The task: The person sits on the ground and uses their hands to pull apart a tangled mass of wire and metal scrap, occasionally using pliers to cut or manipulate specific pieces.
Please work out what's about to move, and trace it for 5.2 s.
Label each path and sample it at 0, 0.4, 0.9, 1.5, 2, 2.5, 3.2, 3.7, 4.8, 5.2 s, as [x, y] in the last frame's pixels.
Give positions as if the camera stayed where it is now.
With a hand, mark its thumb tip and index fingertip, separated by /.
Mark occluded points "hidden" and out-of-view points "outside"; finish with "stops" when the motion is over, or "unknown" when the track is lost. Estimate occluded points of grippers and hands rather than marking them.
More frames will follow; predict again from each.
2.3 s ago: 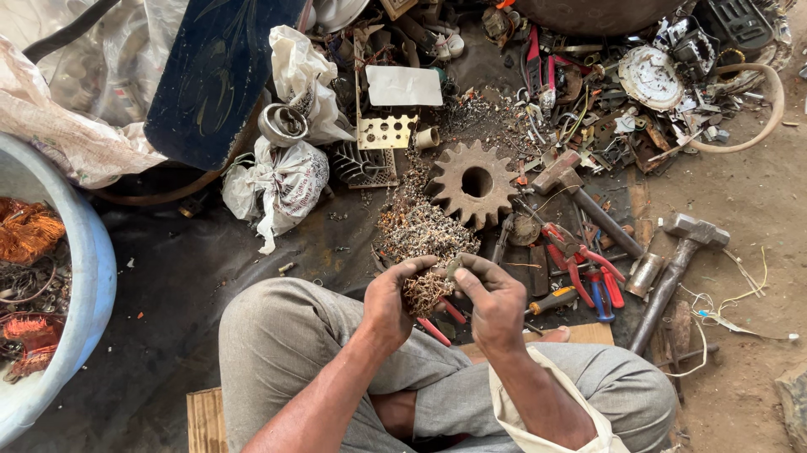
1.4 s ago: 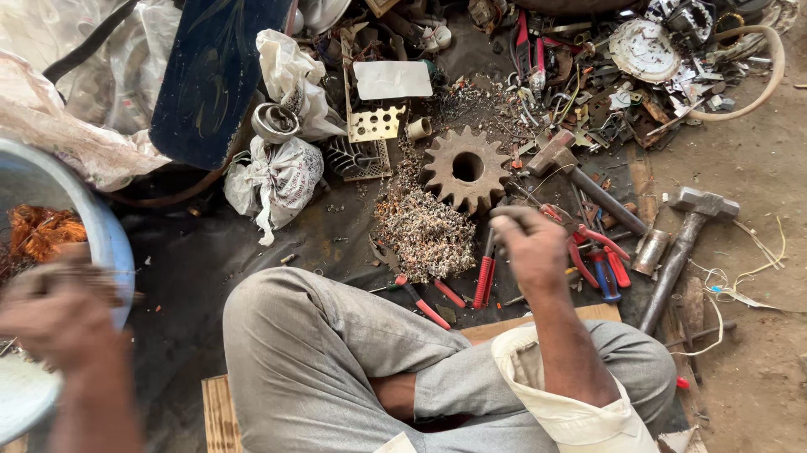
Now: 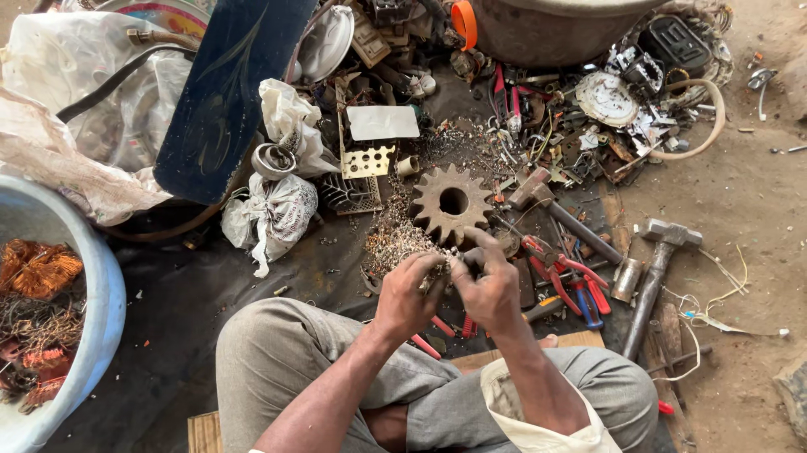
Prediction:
tangled mass of wire and scrap: [406, 252] [428, 258] [435, 255] [443, 259] [434, 264] [441, 258] [437, 261] [430, 263] stops
left hand: [443, 277]/[442, 254] [440, 280]/[427, 247] [444, 275]/[437, 267] [437, 268]/[428, 262] [424, 263]/[421, 254] [442, 273]/[434, 249] [443, 274]/[428, 255] [407, 246]/[412, 244] [419, 253]/[403, 231] [404, 240]/[402, 237]
right hand: [458, 258]/[461, 249] [469, 264]/[475, 263] [472, 248]/[482, 242] [489, 251]/[494, 246] [464, 255]/[470, 255] [471, 255]/[475, 251] [468, 256]/[469, 248] [479, 261]/[474, 254] [458, 255]/[456, 250] [446, 269]/[451, 267]

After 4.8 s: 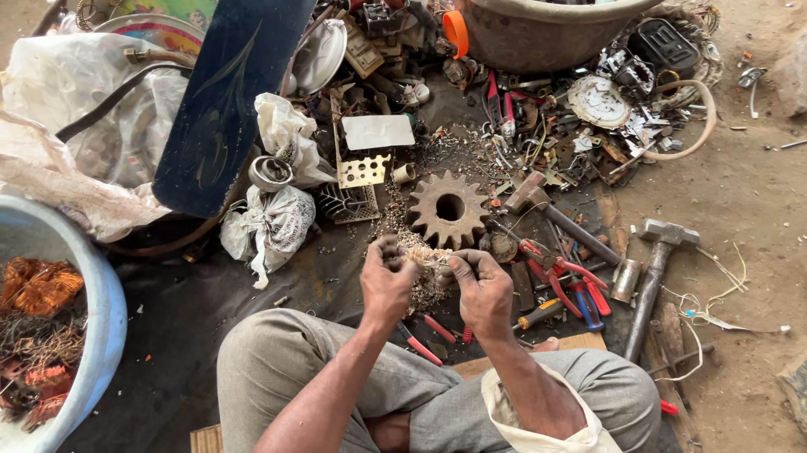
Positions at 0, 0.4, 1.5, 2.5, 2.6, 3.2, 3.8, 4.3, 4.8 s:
tangled mass of wire and scrap: [425, 267] [420, 269] [426, 272] [424, 281] [427, 282] [431, 280] [425, 281] [411, 276] [405, 273]
left hand: [412, 260]/[396, 239] [397, 247]/[395, 245] [428, 265]/[407, 251] [421, 266]/[423, 256] [425, 268]/[425, 260] [415, 259]/[416, 258] [424, 265]/[421, 258] [382, 236]/[390, 235] [385, 235]/[385, 240]
right hand: [450, 261]/[449, 256] [439, 275]/[444, 273] [449, 263]/[456, 265] [433, 272]/[433, 247] [432, 272]/[429, 257] [446, 260]/[446, 254] [433, 272]/[432, 261] [442, 298]/[437, 296] [417, 276]/[415, 261]

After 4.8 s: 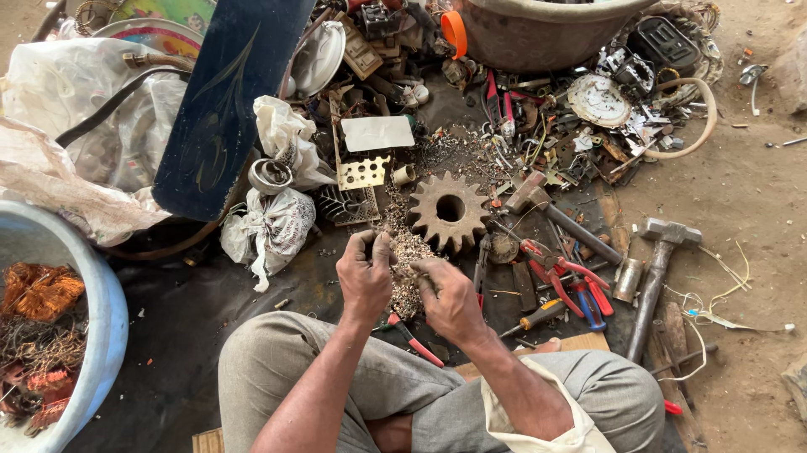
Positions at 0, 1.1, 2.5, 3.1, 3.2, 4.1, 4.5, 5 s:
tangled mass of wire and scrap: [406, 272] [407, 278] [423, 280] [423, 275] [423, 275] [398, 268] [419, 270] [415, 275]
square beige lattice switch plate: [351, 205] [351, 205] [351, 205] [351, 205] [351, 205] [351, 205] [360, 219] [371, 217]
left hand: [385, 234]/[386, 239] [375, 230]/[380, 213] [406, 250]/[406, 235] [399, 240]/[387, 214] [395, 236]/[377, 213] [355, 225]/[353, 220] [379, 239]/[381, 239] [372, 218]/[371, 236]
right hand: [418, 275]/[415, 260] [430, 281]/[423, 279] [448, 272]/[440, 261] [470, 255]/[464, 243] [513, 236]/[513, 221] [409, 291]/[420, 255] [461, 274]/[465, 254] [434, 329]/[429, 307]

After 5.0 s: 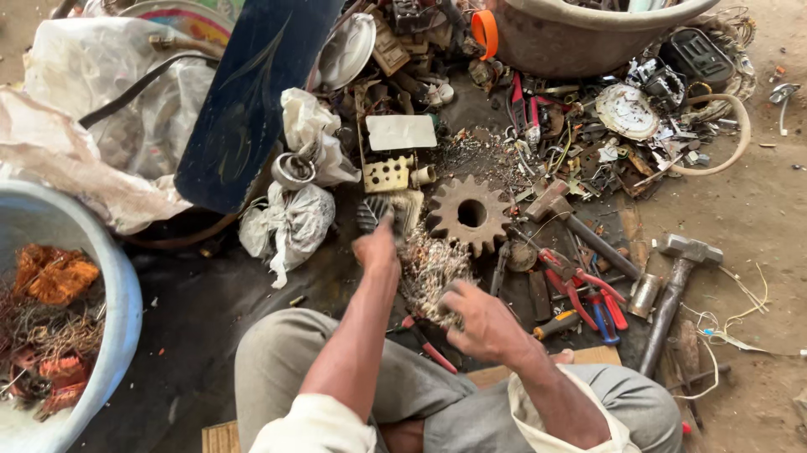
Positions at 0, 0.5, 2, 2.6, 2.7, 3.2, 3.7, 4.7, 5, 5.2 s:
tangled mass of wire and scrap: [432, 274] [436, 272] [434, 275] [453, 282] [471, 288] [479, 301] [476, 312] stops
square beige lattice switch plate: [390, 213] [368, 169] [353, 57] [419, 167] [366, 107] [329, 76] stops
white rectangular plate: [401, 132] [408, 95] [415, 98] stops
perforated brass plate: [387, 174] [381, 130] [389, 134] stops
wad of wire with white bits: hidden hidden hidden [480, 247] [504, 254] [583, 244] [474, 212] [456, 263] stops
left hand: [390, 213]/[386, 231] [344, 147]/[315, 137] [295, 37]/[280, 33] [389, 174]/[405, 189] [327, 101]/[333, 118] [507, 266]/[509, 262] [460, 179]/[478, 180] [442, 242]/[463, 249] [435, 234]/[464, 243] [407, 220]/[461, 239]
right hand: [449, 330]/[445, 307] [451, 334]/[446, 303] [456, 275]/[465, 244] [490, 234]/[480, 235] [558, 228]/[548, 230] [703, 218]/[682, 221] [487, 248]/[455, 239] [508, 231]/[479, 230] [495, 237]/[456, 236] [500, 248]/[471, 228]

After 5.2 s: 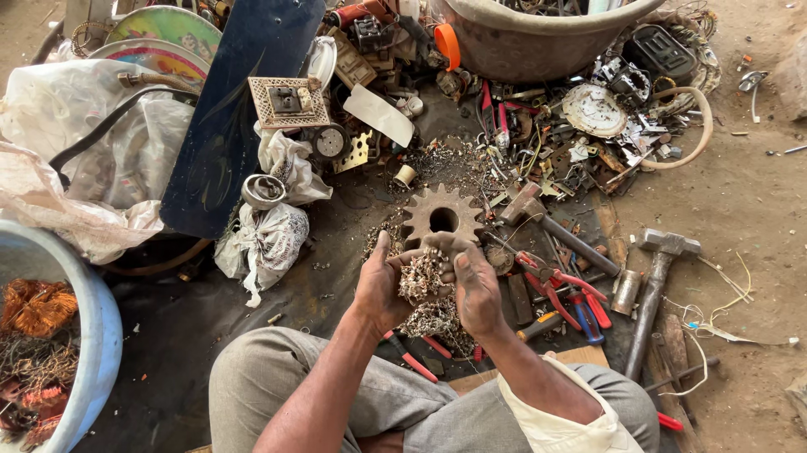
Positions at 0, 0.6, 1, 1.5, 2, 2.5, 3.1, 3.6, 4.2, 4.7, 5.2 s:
tangled mass of wire and scrap: [435, 321] [435, 321] [435, 321] [435, 321] [435, 321] [435, 321] [404, 291] [431, 301] [431, 301] [431, 301] [440, 300]
wad of wire with white bits: [424, 274] [418, 271] [427, 264] [391, 259] [377, 247] [389, 247] [458, 264] [519, 278] [477, 281] [595, 71] hidden
left hand: [379, 232]/[432, 248] [365, 234]/[428, 240] [424, 263]/[433, 249] [391, 260]/[396, 239] [341, 225]/[373, 217] [388, 226]/[386, 218] [486, 332]/[478, 299] [352, 227]/[380, 232] [379, 232]/[389, 233] [382, 231]/[391, 232] [433, 312]/[427, 287]
right hand: [466, 255]/[440, 237] [445, 276]/[448, 241] [445, 264]/[445, 256] [469, 253]/[464, 244] [395, 300]/[387, 287] [287, 319]/[281, 269] [490, 282]/[462, 279] [541, 241]/[517, 260] [483, 255]/[474, 254] [631, 56]/[601, 69] [487, 249]/[486, 236]

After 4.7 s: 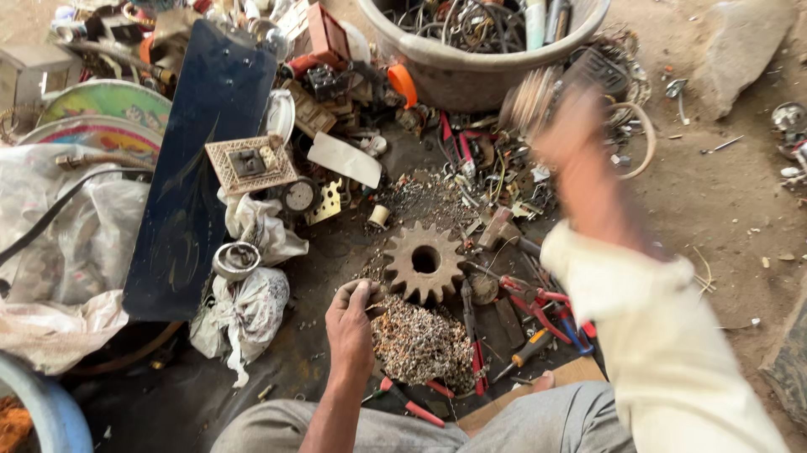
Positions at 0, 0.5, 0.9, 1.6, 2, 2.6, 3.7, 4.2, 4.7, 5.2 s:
tangled mass of wire and scrap: [420, 341] [430, 339] [422, 339] [421, 338] [436, 335] [434, 338] [425, 340] [414, 332] stops
left hand: [361, 283]/[370, 282] [425, 354]/[415, 329] [392, 317]/[397, 309] [387, 310]/[383, 300] [436, 319]/[422, 296] [410, 323]/[405, 304] [389, 292]/[397, 290] [453, 403]/[462, 395] [365, 289]/[361, 277] [391, 305]/[390, 303]
right hand: [565, 87]/[540, 98] [468, 283]/[464, 269] [445, 330]/[446, 306] [437, 304]/[432, 307] [487, 275]/[480, 274] [468, 269]/[460, 271] [422, 326]/[435, 303] [450, 310]/[452, 303] [436, 305]/[436, 298] [417, 325]/[420, 306]

